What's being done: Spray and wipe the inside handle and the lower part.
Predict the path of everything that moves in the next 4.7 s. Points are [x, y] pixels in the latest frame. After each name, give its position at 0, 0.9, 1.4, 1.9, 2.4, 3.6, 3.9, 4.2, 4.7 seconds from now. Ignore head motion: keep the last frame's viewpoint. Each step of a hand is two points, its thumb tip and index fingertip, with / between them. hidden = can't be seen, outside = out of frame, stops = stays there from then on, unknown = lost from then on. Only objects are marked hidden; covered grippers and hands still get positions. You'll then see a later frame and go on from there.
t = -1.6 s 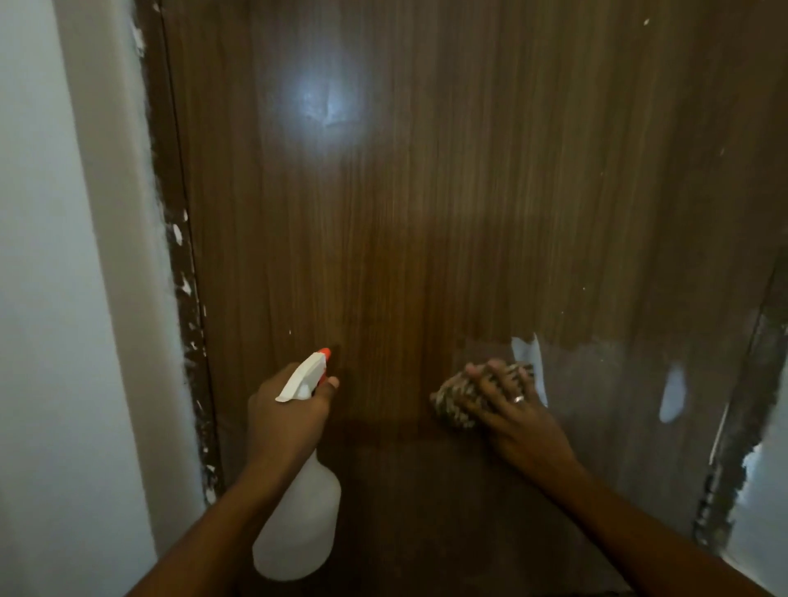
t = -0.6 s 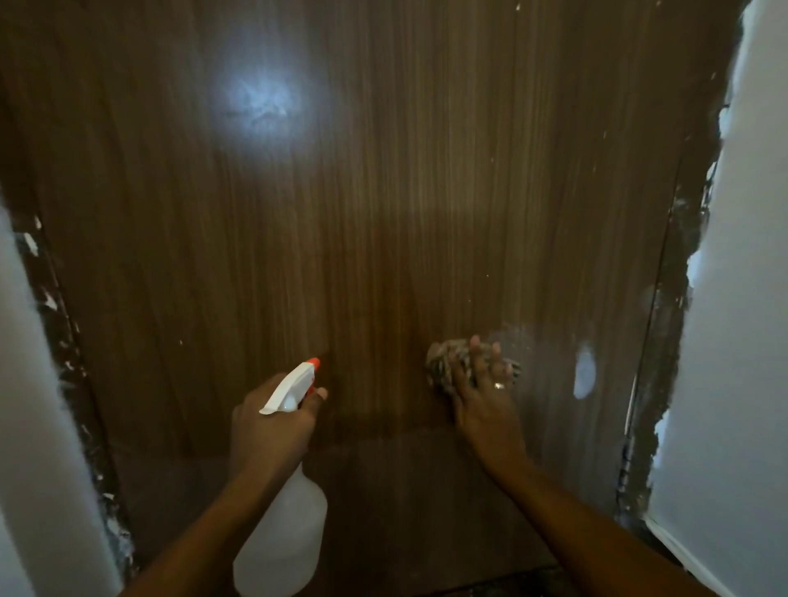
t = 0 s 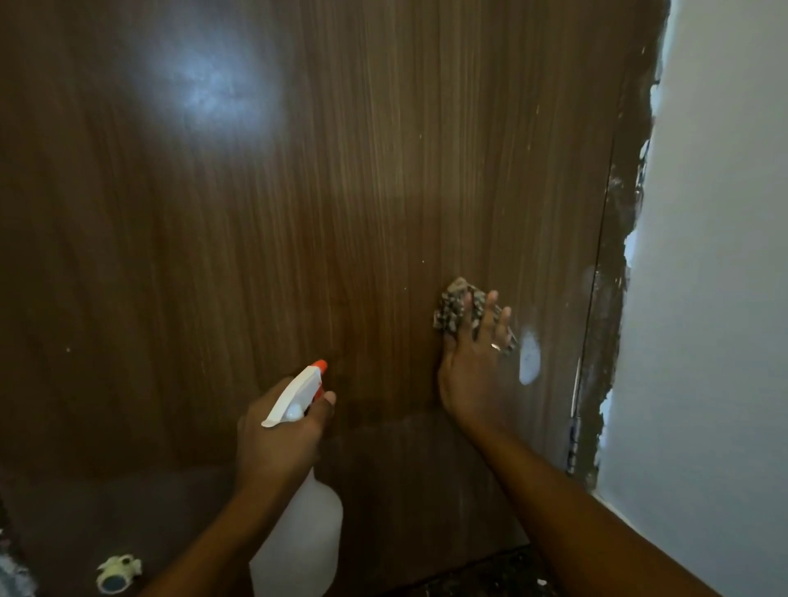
white spray bottle with orange nozzle: [298, 495] [413, 479] [466, 515] [441, 530] [404, 577] outside outside outside outside
checkered cloth: [470, 314] [560, 329] [574, 366] [544, 406] [499, 417] [366, 423] [387, 451] [275, 465] [221, 460]
left hand: [333, 395]/[307, 370] [441, 403]/[425, 400] [502, 476]/[487, 465] [479, 493]/[459, 491] [424, 513]/[415, 508] [283, 546]/[261, 536] [243, 566]/[221, 554] [197, 569]/[170, 551] [128, 593]/[95, 572]
right hand: [453, 334]/[473, 295] [546, 344]/[583, 323] [569, 383]/[582, 349] [540, 424]/[558, 390] [497, 440]/[488, 402] [375, 452]/[341, 421] [406, 460]/[364, 457] [298, 486]/[251, 473] [239, 486]/[187, 470]

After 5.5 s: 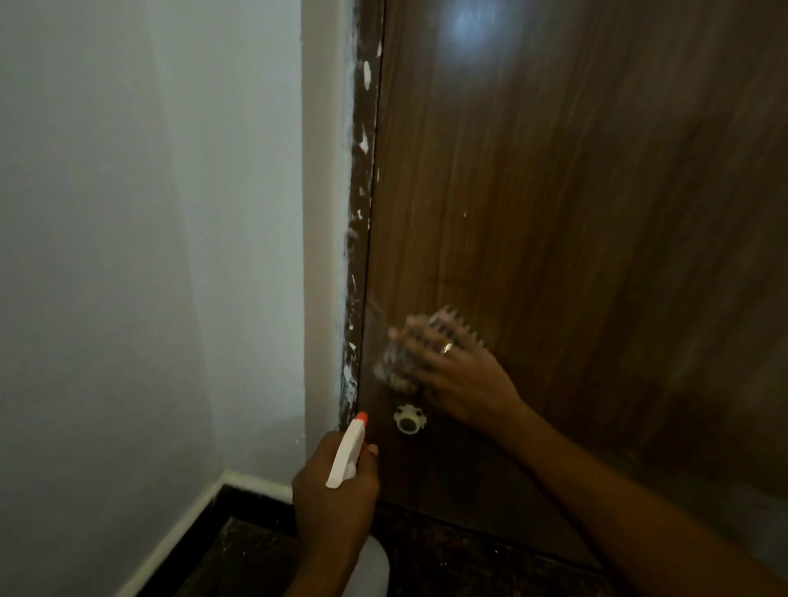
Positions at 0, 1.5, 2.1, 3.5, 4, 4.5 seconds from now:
white spray bottle with orange nozzle: [355, 511] [406, 555] [437, 558] [507, 584] outside outside
checkered cloth: [425, 351] [433, 399] [484, 439] [753, 485] outside outside
left hand: [376, 439]/[366, 433] [429, 485]/[419, 457] [458, 489]/[450, 464] [538, 522]/[515, 490] unknown
right hand: [424, 380]/[396, 351] [450, 422]/[415, 390] [487, 473]/[467, 431] [690, 474]/[726, 487] unknown

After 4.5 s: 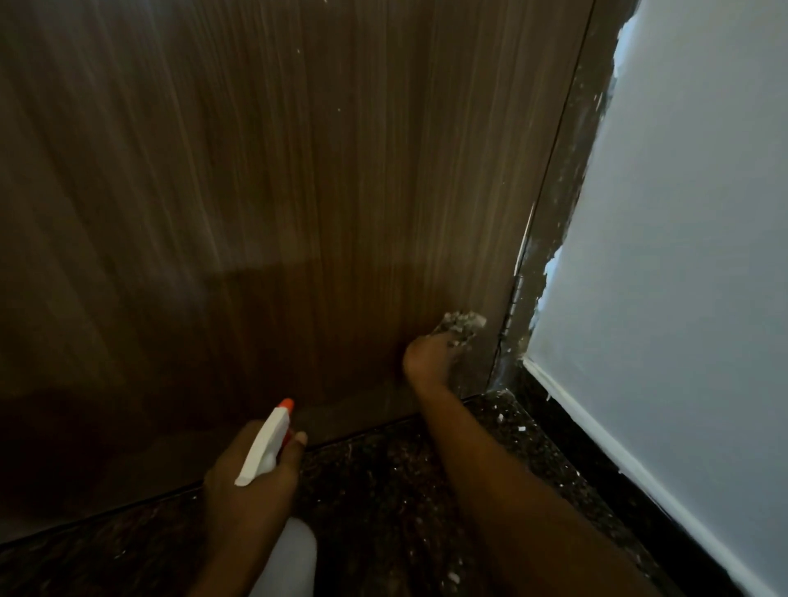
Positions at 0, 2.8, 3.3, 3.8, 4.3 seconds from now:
white spray bottle with orange nozzle: [273, 502] outside outside outside outside
checkered cloth: [458, 330] [266, 427] [305, 436] [111, 478] [101, 505]
left hand: [305, 431]/[289, 417] [115, 529]/[84, 518] [59, 544]/[33, 527] outside outside
right hand: [425, 347]/[452, 339] [254, 455]/[284, 423] [321, 472]/[302, 446] [137, 512]/[130, 498] [128, 518]/[70, 517]

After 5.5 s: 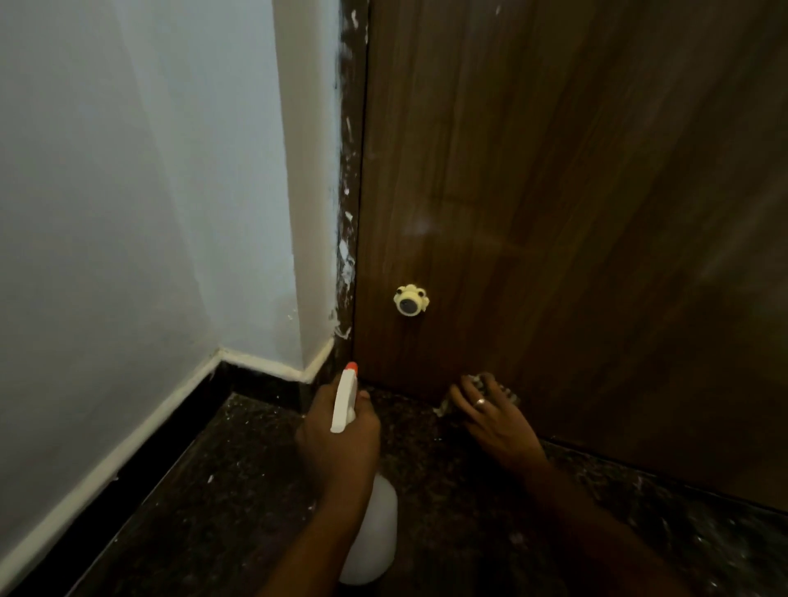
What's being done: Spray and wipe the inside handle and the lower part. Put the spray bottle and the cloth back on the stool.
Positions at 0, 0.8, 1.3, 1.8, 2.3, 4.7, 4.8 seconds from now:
white spray bottle with orange nozzle: [358, 476] [435, 40] hidden hidden hidden hidden hidden
checkered cloth: [475, 398] [486, 43] hidden hidden hidden hidden hidden
left hand: [363, 389]/[354, 378] outside unknown
right hand: [471, 421]/[470, 408] [509, 61]/outside unknown

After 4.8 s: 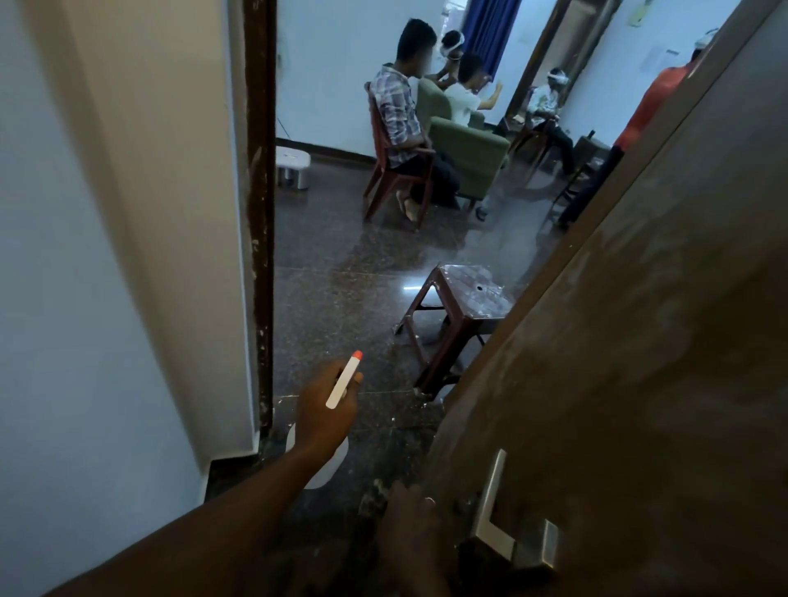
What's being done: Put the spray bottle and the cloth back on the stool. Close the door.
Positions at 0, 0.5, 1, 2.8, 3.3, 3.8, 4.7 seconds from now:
white spray bottle with orange nozzle: [326, 426] [378, 340] [418, 258] [484, 239] [480, 245] hidden hidden
checkered cloth: [376, 500] [429, 374] [466, 318] [491, 285] [495, 271] hidden hidden
brown wooden door with metal handle: [640, 394] [638, 337] [638, 337] [638, 337] [638, 337] [638, 337] outside
left hand: [356, 375]/[359, 377] [397, 317]/[399, 316] [433, 252]/[433, 250] [488, 245]/[492, 242] unknown
right hand: [388, 504]/[388, 489] [422, 387]/[434, 393] [469, 317]/[473, 323] [472, 286]/[490, 290] [479, 281]/[494, 288] [460, 358]/[473, 373] [507, 546]/[508, 587]

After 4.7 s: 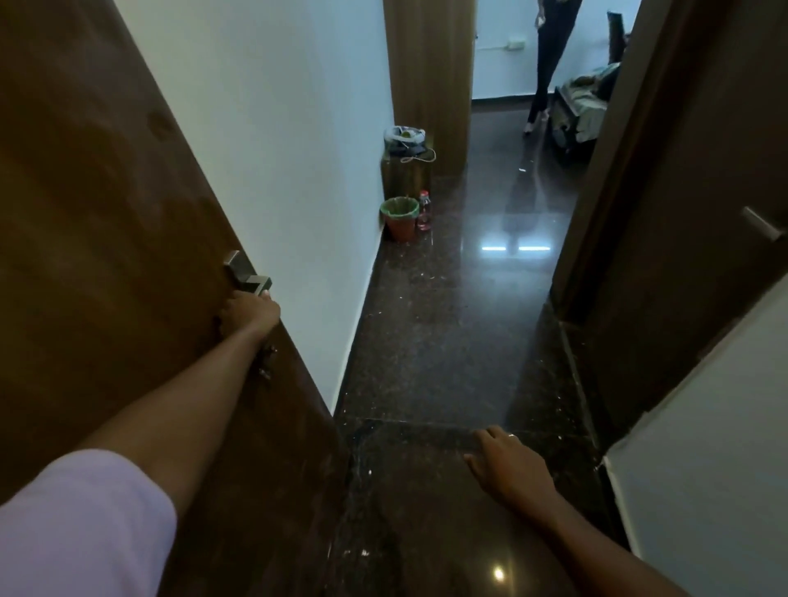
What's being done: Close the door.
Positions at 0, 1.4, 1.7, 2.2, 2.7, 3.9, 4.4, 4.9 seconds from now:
brown wooden door with metal handle: [129, 332] [250, 374] [301, 340] [406, 400] [541, 521] hidden hidden hidden
left hand: [266, 294]/[241, 304] [310, 280]/[302, 308] [415, 310]/[412, 340] [579, 413]/[548, 443] outside/[713, 596] unknown
right hand: [463, 451]/[468, 429] [542, 530]/[548, 525] [593, 552]/[598, 545] outside outside unknown

